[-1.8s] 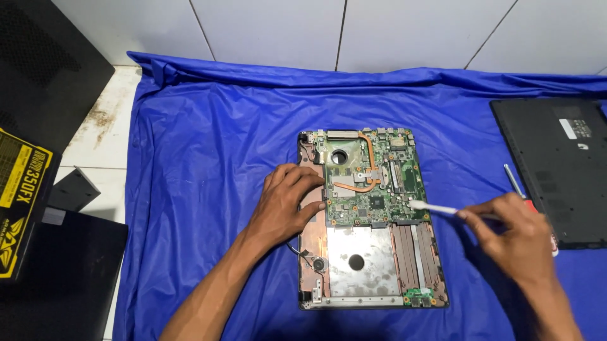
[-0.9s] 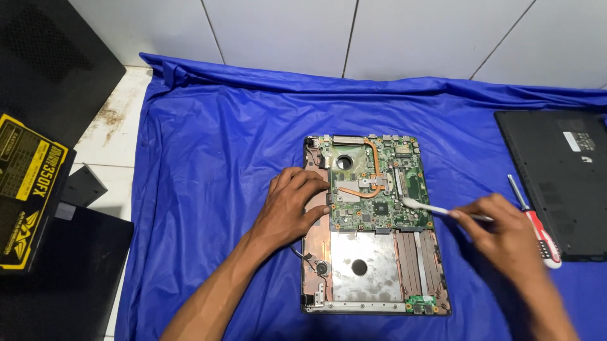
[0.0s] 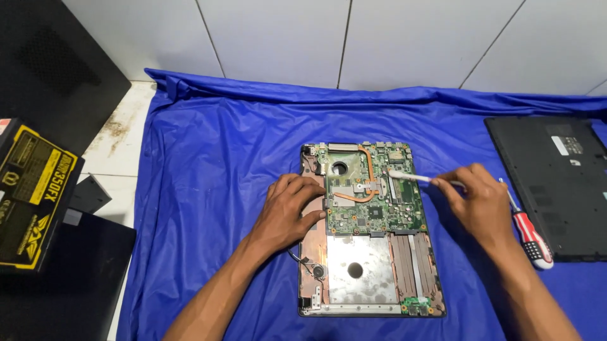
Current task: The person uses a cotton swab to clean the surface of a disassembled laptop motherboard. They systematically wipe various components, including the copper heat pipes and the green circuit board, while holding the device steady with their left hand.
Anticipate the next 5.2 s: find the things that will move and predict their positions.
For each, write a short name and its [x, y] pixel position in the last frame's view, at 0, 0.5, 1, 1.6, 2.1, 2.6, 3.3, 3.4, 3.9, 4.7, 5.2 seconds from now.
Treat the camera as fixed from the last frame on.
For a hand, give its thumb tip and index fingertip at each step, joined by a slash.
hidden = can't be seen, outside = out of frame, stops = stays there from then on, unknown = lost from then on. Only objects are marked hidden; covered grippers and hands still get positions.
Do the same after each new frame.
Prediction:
white and purple toothbrush: [429, 180] [418, 186] [388, 191] [379, 172] [401, 173] [420, 177] [390, 198] [393, 210] [396, 211] [431, 224] [445, 232]
right hand: [434, 183]/[444, 181] [428, 192]/[430, 187] [395, 195]/[397, 191] [389, 177]/[385, 169] [412, 176]/[408, 169] [433, 181]/[427, 175] [390, 217]/[399, 219] [402, 238]/[398, 232] [392, 232]/[400, 226] [449, 237]/[441, 222] [459, 238]/[453, 230]

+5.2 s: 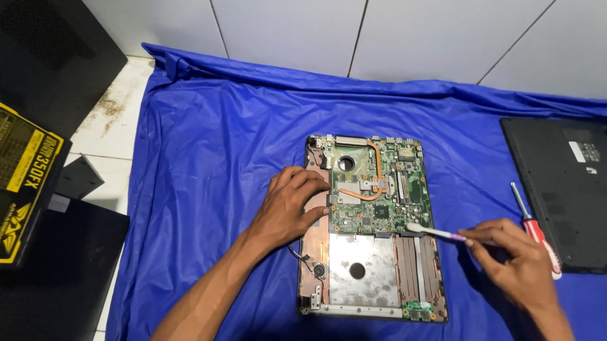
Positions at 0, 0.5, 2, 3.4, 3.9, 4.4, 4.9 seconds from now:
white and purple toothbrush: [451, 236] [443, 235] [331, 223] [327, 228] [329, 231] [329, 232] [350, 222]
left hand: [330, 211]/[327, 188] [328, 212]/[326, 188] [316, 203]/[327, 186] stops
right hand: [467, 244]/[461, 234] [460, 244]/[454, 234] [337, 253]/[333, 244] [325, 245]/[329, 252] [322, 254]/[329, 259] [332, 267]/[331, 261] [354, 244]/[362, 237]

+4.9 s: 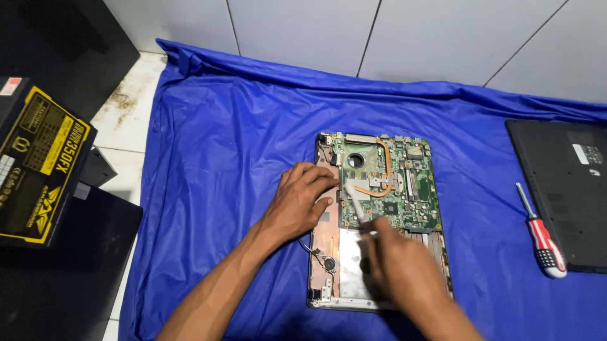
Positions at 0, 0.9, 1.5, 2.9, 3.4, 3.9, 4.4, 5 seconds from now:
white and purple toothbrush: [361, 218] [419, 159] [435, 163] [454, 172] [462, 168] [469, 160] [469, 163] [464, 206]
left hand: [329, 200]/[338, 181] [329, 201]/[338, 182] [332, 201]/[341, 182] [334, 198]/[340, 186] [336, 197]/[343, 187] stops
right hand: [365, 240]/[372, 233] [433, 161]/[423, 154] [453, 164]/[445, 161] [474, 181]/[460, 169] [479, 170]/[470, 166] [485, 167]/[475, 160] [490, 172]/[480, 165] [486, 193]/[487, 201]

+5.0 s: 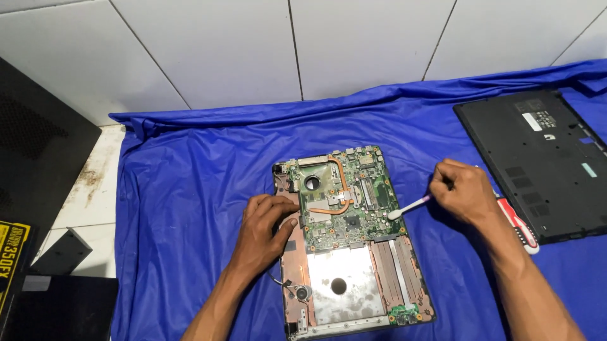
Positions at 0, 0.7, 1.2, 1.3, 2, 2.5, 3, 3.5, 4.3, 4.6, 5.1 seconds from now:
white and purple toothbrush: [425, 199] [402, 218] [429, 220] [417, 224] [389, 229] [400, 228] [417, 223] [417, 212] [400, 215] [392, 219] [407, 209]
right hand: [442, 181]/[445, 189] [413, 199]/[407, 176] [445, 205]/[447, 182] [432, 207]/[430, 187] [395, 208]/[399, 191] [418, 205]/[416, 192] [437, 201]/[432, 195] [443, 193]/[436, 187] [422, 194]/[418, 190] [410, 199]/[404, 196] [438, 189]/[431, 182]

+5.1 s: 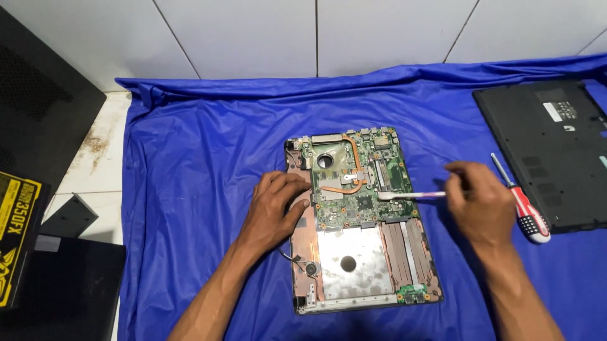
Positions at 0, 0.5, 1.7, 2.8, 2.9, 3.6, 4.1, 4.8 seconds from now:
white and purple toothbrush: [423, 194] [438, 202] [293, 216] [286, 219] [282, 214] [301, 224] [324, 190] [339, 184]
left hand: [305, 202]/[309, 186] [303, 198]/[308, 188] [293, 222]/[285, 225] [280, 223]/[278, 226] [278, 220]/[272, 226] [298, 224]/[289, 231] [322, 192]/[315, 195] [339, 190]/[331, 193]
right hand: [457, 175]/[450, 168] [452, 180]/[457, 181] [411, 172]/[406, 160] [407, 173]/[400, 163] stops

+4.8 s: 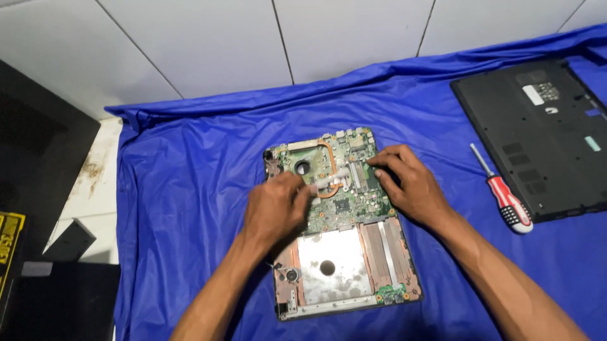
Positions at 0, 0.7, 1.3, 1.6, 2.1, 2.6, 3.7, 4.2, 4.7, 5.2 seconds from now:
white and purple toothbrush: [311, 189] [318, 221] [277, 230] [283, 244] [276, 240] [310, 228] [291, 171] [346, 172] [381, 177] [359, 185]
left hand: [311, 195]/[304, 199] [314, 225]/[306, 229] [275, 234]/[272, 235] [281, 245]/[274, 250] [274, 242]/[265, 247] [309, 231]/[300, 236] [290, 183]/[289, 173] [338, 190]/[333, 175] [270, 182]/[269, 171] [271, 184]/[269, 173]
right hand: [377, 172]/[370, 163] [377, 173]/[370, 162] [376, 173]/[369, 162] [376, 174]/[369, 163] [376, 174]/[369, 163] [375, 172]/[369, 163] [376, 172]/[369, 165] [365, 194]/[355, 173] [392, 178]/[396, 176] [370, 186]/[370, 185]

